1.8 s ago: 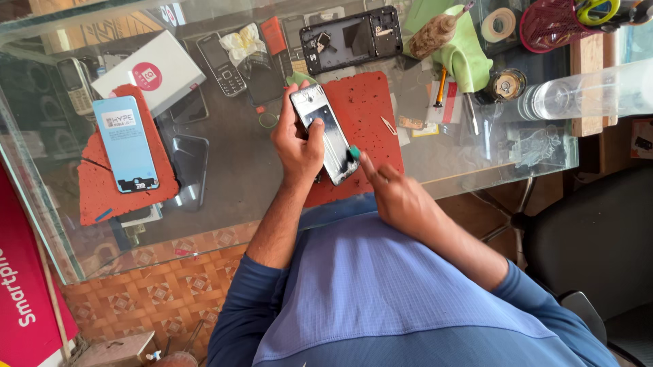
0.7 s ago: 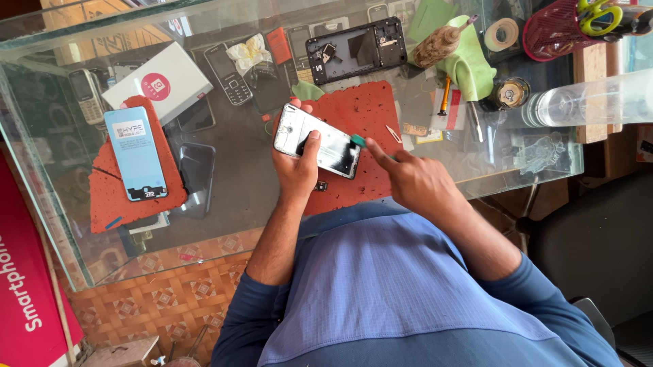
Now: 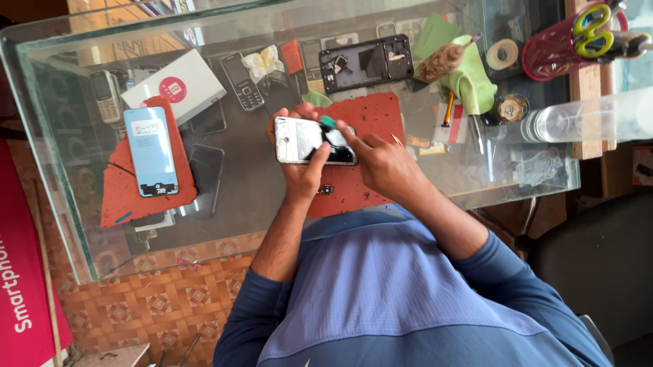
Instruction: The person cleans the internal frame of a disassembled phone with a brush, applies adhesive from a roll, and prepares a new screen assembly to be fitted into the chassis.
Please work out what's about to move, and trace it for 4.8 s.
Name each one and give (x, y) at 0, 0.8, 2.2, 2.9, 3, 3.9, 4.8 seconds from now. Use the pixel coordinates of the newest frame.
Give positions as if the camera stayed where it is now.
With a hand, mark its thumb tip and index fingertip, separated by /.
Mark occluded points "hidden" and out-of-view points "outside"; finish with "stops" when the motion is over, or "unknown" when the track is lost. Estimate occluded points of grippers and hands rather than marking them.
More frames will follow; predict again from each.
silver phone frame: (314, 142) (318, 149) (319, 152) (322, 153) (322, 153) (325, 154) (330, 157)
green toothbrush: (349, 136) (371, 165) (396, 174) (439, 133) stops
small metal blade: (397, 140) (397, 140) (397, 140) (403, 138) (399, 140) (364, 152) (365, 149)
left hand: (325, 144)/(284, 110) (334, 147)/(312, 126) (334, 149)/(312, 127) (348, 163)/(312, 130) (346, 164)/(311, 132) (349, 163)/(317, 133) (352, 165)/(324, 140)
right hand: (361, 156)/(341, 119) (382, 184)/(368, 149) (403, 194)/(392, 155) (404, 140)/(410, 138) (400, 140)/(406, 136) (371, 156)/(375, 151) (371, 154)/(374, 150)

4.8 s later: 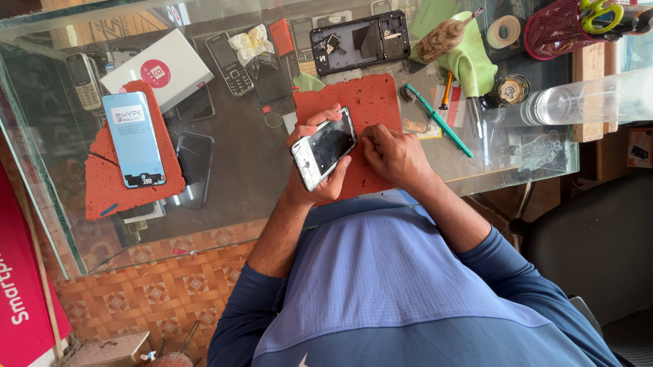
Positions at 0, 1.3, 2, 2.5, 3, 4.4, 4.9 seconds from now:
silver phone frame: (323, 148) (326, 150) (323, 146) (323, 146) (328, 151) (334, 153) (336, 154)
left hand: (347, 156)/(317, 129) (348, 156)/(320, 134) (350, 153)/(316, 127) (349, 155)/(314, 127) (352, 158)/(323, 137) (358, 159)/(333, 144) (360, 159)/(336, 145)

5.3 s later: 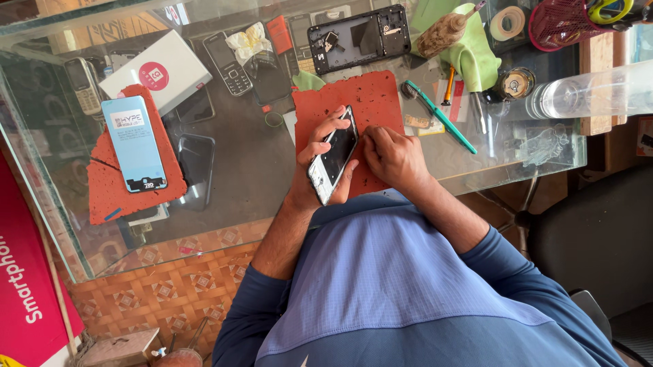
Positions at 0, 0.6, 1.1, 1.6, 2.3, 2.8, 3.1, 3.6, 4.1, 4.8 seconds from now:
silver phone frame: (334, 155) (322, 148) (321, 147) (322, 148) (327, 152) (338, 146) (348, 143) (369, 142) (340, 146) (341, 152)
green toothbrush: (441, 116) (441, 116) (441, 116) (441, 116) (441, 116) (441, 116) (441, 116) (441, 116) (441, 116) (369, 126)
left hand: (357, 160)/(331, 148) (351, 155)/(312, 127) (348, 154)/(311, 126) (350, 155)/(312, 127) (355, 156)/(322, 134) (366, 156)/(334, 144) (351, 146)/(359, 132) (309, 146)/(308, 114) (338, 129)/(321, 109) (335, 124)/(328, 118)
right hand: (366, 138)/(368, 135) (364, 132)/(365, 131) (363, 136)/(365, 135) (364, 138)/(366, 135) (366, 143)/(368, 142) (380, 122)/(376, 110) (361, 160)/(366, 140) (367, 151)/(373, 132) (405, 129)/(409, 112) (370, 145)/(364, 108)

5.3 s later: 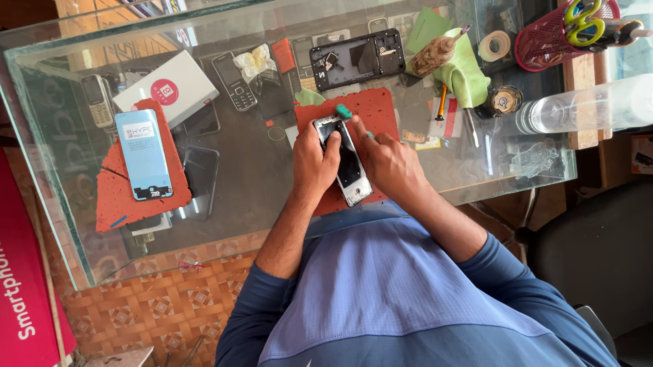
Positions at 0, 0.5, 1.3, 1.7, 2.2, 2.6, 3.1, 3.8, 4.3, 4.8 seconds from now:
silver phone frame: (343, 160) (343, 159) (341, 154) (338, 144) (339, 152) (340, 159) (326, 162) (313, 165) (324, 164) (343, 157)
green toothbrush: (367, 133) (365, 130) (390, 178) (399, 198) (398, 178) (379, 127) (381, 118) (406, 98) (416, 98) (372, 128)
small metal blade: (376, 133) (376, 133) (376, 133) (376, 133) (376, 133) (376, 129) (375, 125) hidden hidden (410, 111)
left hand: (337, 131)/(331, 129) (337, 129)/(331, 126) (336, 127)/(328, 125) (325, 123)/(320, 119) (331, 127)/(326, 122) (336, 132)/(328, 121) (317, 136)/(315, 124) (299, 140)/(300, 125) (316, 138)/(312, 126) (336, 128)/(329, 127)
right hand: (364, 152)/(352, 118) (365, 153)/(350, 118) (398, 197)/(375, 162) (405, 216)/(389, 177) (409, 203)/(389, 162) (379, 136)/(388, 130) (380, 131)/(395, 126) (404, 117)/(408, 121) (412, 116)/(419, 118) (380, 151)/(365, 114)

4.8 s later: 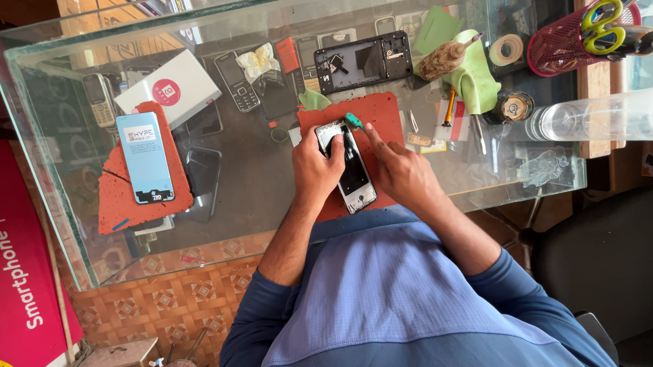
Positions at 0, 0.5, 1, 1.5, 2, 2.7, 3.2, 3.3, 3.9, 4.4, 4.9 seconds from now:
silver phone frame: (346, 166) (346, 167) (347, 164) (330, 137) (334, 139) (350, 165) (347, 164) (347, 165) (335, 141) (333, 138) (343, 170)
green toothbrush: (375, 139) (377, 146) (378, 152) (401, 185) (392, 193) (367, 148) (390, 167) (397, 191) (428, 179) (405, 171) (405, 136)
left hand: (339, 136)/(332, 135) (340, 135)/(334, 134) (339, 132)/(333, 131) (314, 113)/(310, 111) (319, 114)/(314, 109) (346, 133)/(343, 132) (343, 131)/(339, 134) (343, 130)/(340, 130) (318, 116)/(314, 115) (315, 123)/(308, 116) (342, 136)/(338, 133)
right hand: (383, 161)/(369, 124) (372, 163)/(369, 128) (387, 172)/(366, 132) (400, 209)/(388, 175) (397, 215)/(372, 177) (372, 161)/(362, 127) (401, 191)/(379, 153) (409, 204)/(383, 167) (433, 202)/(417, 162) (409, 191)/(400, 150) (416, 136)/(416, 136)

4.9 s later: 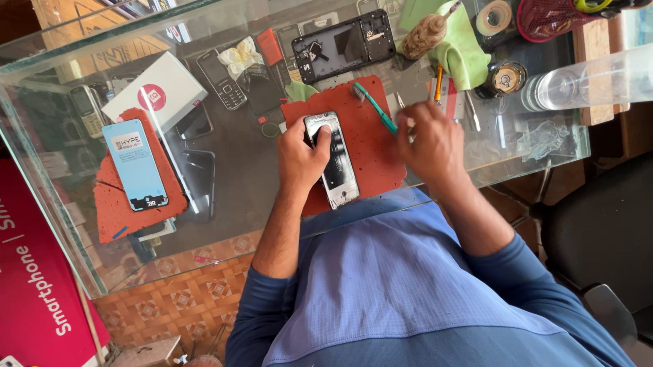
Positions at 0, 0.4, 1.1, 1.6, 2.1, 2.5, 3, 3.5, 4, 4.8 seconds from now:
small metal blade: (400, 101) (399, 100) (338, 117) hidden hidden hidden hidden hidden (344, 120) hidden
right hand: (402, 119)/(402, 119) (406, 109)/(414, 108) (343, 120)/(348, 115) (337, 117)/(342, 111) (338, 118)/(342, 114) (340, 115)/(345, 113) (342, 122)/(347, 118) (370, 189)/(372, 185) (341, 120)/(348, 114) (336, 117)/(339, 113)

